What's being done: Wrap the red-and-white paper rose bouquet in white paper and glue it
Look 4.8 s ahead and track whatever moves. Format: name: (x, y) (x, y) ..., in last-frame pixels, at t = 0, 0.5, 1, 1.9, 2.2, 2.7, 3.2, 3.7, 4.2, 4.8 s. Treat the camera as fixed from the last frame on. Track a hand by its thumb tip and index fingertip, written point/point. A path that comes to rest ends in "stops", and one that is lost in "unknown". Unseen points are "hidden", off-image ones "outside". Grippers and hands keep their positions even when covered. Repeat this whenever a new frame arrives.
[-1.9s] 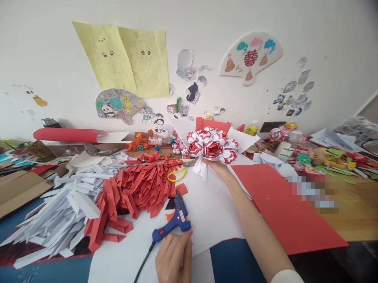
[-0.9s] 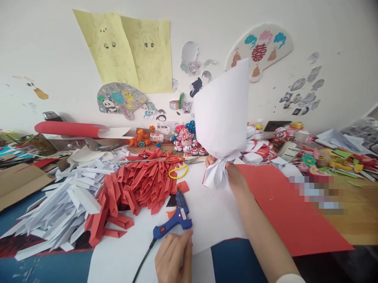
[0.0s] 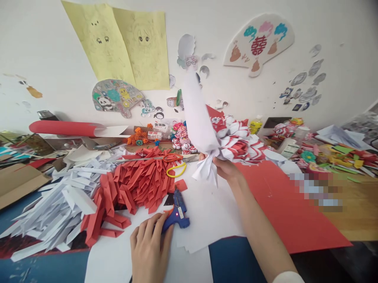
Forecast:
red-and-white paper rose bouquet with white wrapping: (223, 140) (206, 139) (203, 141) (204, 143) (195, 145) (186, 156) (188, 156) (189, 154) (188, 152) (197, 146)
blue hot glue gun: (177, 214) (177, 214) (177, 214) (177, 215) (169, 226) (171, 220) (169, 218) (169, 223) (159, 227) (165, 226)
left hand: (170, 227)/(168, 214) (169, 226)/(168, 214) (169, 225)/(168, 213) (170, 226)/(170, 208) (162, 242)/(168, 220) (167, 236)/(175, 219) (166, 232)/(174, 222) (166, 245)/(170, 215) (157, 250)/(158, 221) (163, 247)/(163, 221)
right hand: (212, 158)/(206, 156) (200, 158)/(195, 158) (198, 159)/(197, 154) (198, 161)/(194, 154) (197, 170)/(188, 161) (190, 182)/(179, 170) (190, 182)/(180, 168) (190, 179)/(181, 170) (188, 175)/(184, 167) (192, 166)/(191, 153)

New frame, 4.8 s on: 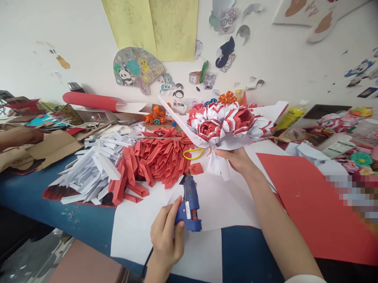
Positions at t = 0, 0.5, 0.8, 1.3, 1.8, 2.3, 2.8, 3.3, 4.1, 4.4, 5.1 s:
red-and-white paper rose bouquet with white wrapping: (223, 128) (232, 125) (237, 123) (239, 121) (240, 122) (239, 121) (238, 122) (252, 118) (249, 123) (241, 122) (236, 121)
blue hot glue gun: (188, 206) (209, 204) (210, 201) (199, 187) (205, 187) stops
left hand: (179, 220)/(181, 199) (198, 216)/(200, 197) (199, 210)/(201, 194) (186, 198)/(188, 185) (191, 192)/(191, 183) (193, 194)/(193, 182) (206, 179)/(207, 169) (230, 141)/(229, 138) (226, 137)/(228, 138) (222, 139)/(224, 140) (222, 140)/(222, 141)
right hand: (214, 150)/(214, 136) (221, 144)/(221, 135) (224, 142)/(225, 139) (225, 141)/(226, 136) (226, 141)/(227, 133) (226, 141)/(228, 137) (224, 143)/(224, 136) (232, 137)/(233, 130) (230, 137)/(235, 126) (226, 140)/(228, 130) (229, 146)/(225, 133)

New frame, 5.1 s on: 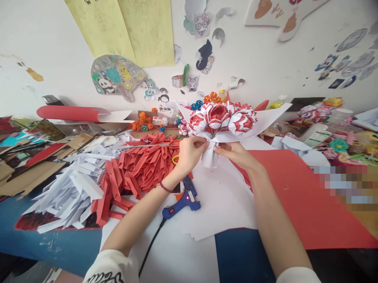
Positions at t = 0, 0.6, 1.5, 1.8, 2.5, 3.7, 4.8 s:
right hand: (214, 149)/(209, 136) (211, 141)/(218, 153) (211, 139)/(205, 142) (210, 140)/(205, 143) (209, 141)/(205, 146) (209, 143)/(204, 147) (215, 139)/(211, 141)

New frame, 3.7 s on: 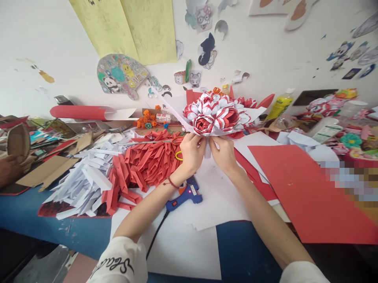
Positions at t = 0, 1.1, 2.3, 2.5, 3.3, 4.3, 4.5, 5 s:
red-and-white paper rose bouquet with white wrapping: (215, 117) (218, 112) (223, 114) (224, 116) (219, 118) (236, 109) (236, 110) (239, 111)
left hand: (204, 137)/(206, 141) (213, 136)/(210, 137) (213, 139)/(215, 143) (211, 140)/(214, 142) (208, 139)/(210, 140) (216, 174)/(222, 162) (213, 173)/(221, 155) (225, 177)/(220, 148)
right hand: (211, 138)/(206, 143) (217, 133)/(213, 136) (220, 137)/(213, 135) (218, 139)/(213, 132) (214, 140)/(211, 133) (229, 124)/(222, 127) stops

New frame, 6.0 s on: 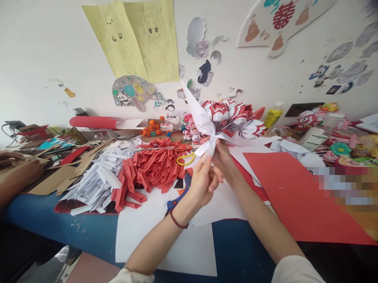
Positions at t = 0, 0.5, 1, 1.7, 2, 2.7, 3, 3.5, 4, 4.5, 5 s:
red-and-white paper rose bouquet with white wrapping: (224, 123) (219, 124) (218, 129) (219, 128) (218, 128) (212, 135) (209, 133) (216, 126) (211, 126) (206, 128) (206, 127)
left hand: (211, 153)/(220, 152) (206, 151)/(207, 164) (199, 155)/(202, 167) (201, 156)/(206, 165) (203, 156)/(208, 158) (204, 154)/(195, 163) (203, 155)/(195, 163) (188, 202)/(182, 191) (180, 201)/(183, 189) (179, 202)/(182, 189) (176, 204)/(181, 191)
right hand: (218, 137)/(211, 139) (211, 143)/(209, 142) (207, 147)/(207, 143) (208, 147)/(210, 140) (208, 147)/(209, 142) (206, 155)/(201, 150) (207, 154)/(204, 150) (213, 147)/(210, 149) (208, 144)/(207, 147) (206, 146)/(202, 150) (206, 147)/(203, 152)

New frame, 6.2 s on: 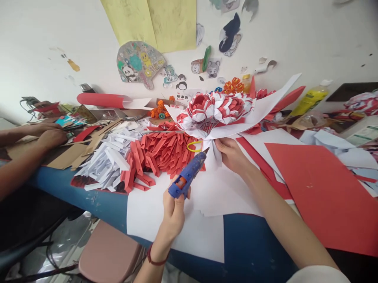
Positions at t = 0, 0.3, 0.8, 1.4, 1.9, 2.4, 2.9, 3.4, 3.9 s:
red-and-white paper rose bouquet with white wrapping: (216, 114) (211, 118) (223, 114) (221, 115) (222, 112) (227, 112) (228, 114) (228, 118) (206, 131)
blue hot glue gun: (187, 176) (190, 177) (184, 187) (189, 187) (186, 187) (184, 187) (186, 187) (186, 189) (191, 192)
left hand: (178, 192)/(189, 187) (180, 194)/(190, 197) (176, 202)/(187, 202) (180, 201)/(189, 202) (178, 201)/(188, 203) (174, 202)/(185, 204) (177, 202)/(185, 207) (180, 204)/(187, 206) (183, 207)/(192, 199)
right hand: (214, 140)/(210, 143) (210, 143)/(207, 146) (220, 141)/(211, 146) (218, 142)/(214, 149) (225, 139)/(211, 148) (224, 144)/(220, 145) (228, 144)/(221, 145) (223, 145)/(218, 146) (212, 159)/(211, 155)

